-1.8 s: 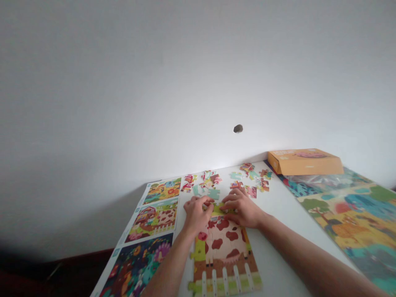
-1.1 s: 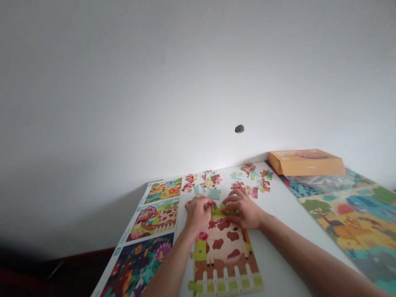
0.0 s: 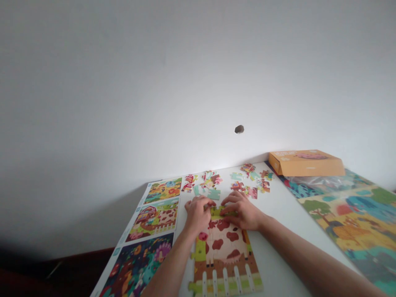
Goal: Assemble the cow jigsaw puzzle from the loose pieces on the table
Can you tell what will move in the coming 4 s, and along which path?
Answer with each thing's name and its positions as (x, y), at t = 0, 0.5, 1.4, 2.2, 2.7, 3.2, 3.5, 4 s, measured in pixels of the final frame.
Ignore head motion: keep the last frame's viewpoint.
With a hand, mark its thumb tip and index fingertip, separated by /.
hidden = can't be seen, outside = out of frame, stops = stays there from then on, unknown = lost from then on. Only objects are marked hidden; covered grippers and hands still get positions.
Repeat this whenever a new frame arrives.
right hand: (224, 220)/(221, 216) (225, 220)/(221, 216) (225, 218)/(222, 214) (226, 218)/(223, 215) (226, 219)/(219, 215) (223, 230)/(211, 223) (222, 227)/(211, 223) (223, 226)/(215, 226)

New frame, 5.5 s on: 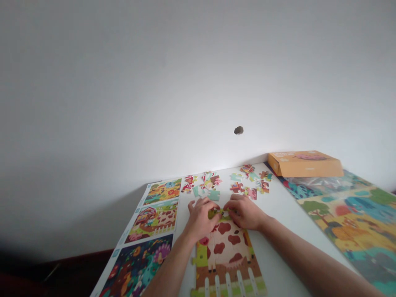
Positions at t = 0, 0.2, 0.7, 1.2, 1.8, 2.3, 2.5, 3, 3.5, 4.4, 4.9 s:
mint green puzzle piece: (213, 195) (213, 195) (220, 200) (221, 200) (222, 200) (223, 198) (222, 198) (225, 197) (223, 195) (222, 195) (220, 201)
left hand: (219, 214)/(220, 212) (211, 206)/(213, 204) (216, 210)/(219, 206) (216, 210)/(220, 206) (211, 208)/(216, 200) (210, 207)/(217, 199) (211, 209)/(218, 201) (222, 221)/(225, 212) (220, 221)/(224, 203) (220, 221)/(217, 195) (220, 220)/(216, 197)
right hand: (232, 213)/(225, 212) (232, 210)/(226, 211) (230, 208)/(224, 204) (231, 206)/(227, 200) (240, 204)/(229, 199) (238, 205)/(228, 198) (234, 207)/(225, 201) (232, 205)/(228, 199) (232, 207)/(225, 201) (232, 204)/(225, 202) (231, 210)/(222, 204)

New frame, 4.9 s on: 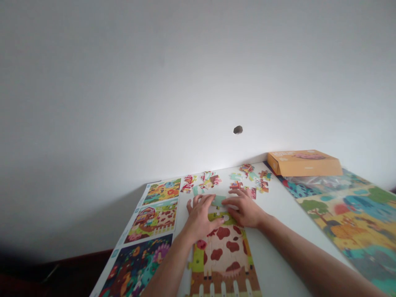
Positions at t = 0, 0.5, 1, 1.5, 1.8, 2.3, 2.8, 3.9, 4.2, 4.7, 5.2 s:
dark red puzzle piece: (236, 186) (236, 186) (236, 186) (236, 186) (236, 186) (236, 186) (236, 186) (228, 183) stops
pink and red puzzle piece: (251, 192) (251, 192) (251, 192) (251, 192) (251, 192) (251, 192) (251, 192) (244, 186) (242, 185) (239, 185) (238, 185)
red and yellow puzzle piece: (246, 168) (246, 168) (246, 168) (246, 168) (246, 168) (246, 168) (246, 168) (246, 168) (246, 168) (245, 169) (239, 171)
left hand: (220, 219)/(216, 197) (208, 212)/(216, 198) (208, 207)/(214, 198) (211, 208)/(216, 202) (211, 208)/(216, 202) (211, 209)/(217, 203) (210, 209)/(217, 203) (218, 216)/(224, 209) stops
right hand: (230, 210)/(221, 204) (225, 206)/(222, 202) (223, 212)/(220, 211) (222, 211)/(219, 210) (226, 210)/(217, 207) (232, 212)/(219, 212) (227, 207)/(224, 208) (230, 199)/(231, 188) (240, 187)/(243, 181) (241, 179)/(243, 173) (234, 183)/(234, 174)

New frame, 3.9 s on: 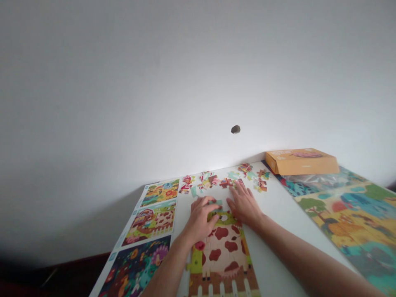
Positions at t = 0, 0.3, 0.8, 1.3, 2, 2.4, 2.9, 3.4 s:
red and yellow puzzle piece: (244, 167) (244, 167) (244, 168) (237, 171) (231, 174) stops
right hand: (229, 199)/(230, 188) (239, 187)/(241, 180) (240, 179)/(241, 173) (233, 183)/(232, 174) (238, 180)/(238, 172) (243, 179)/(241, 178) (244, 178)/(241, 175) (243, 174)/(240, 170)

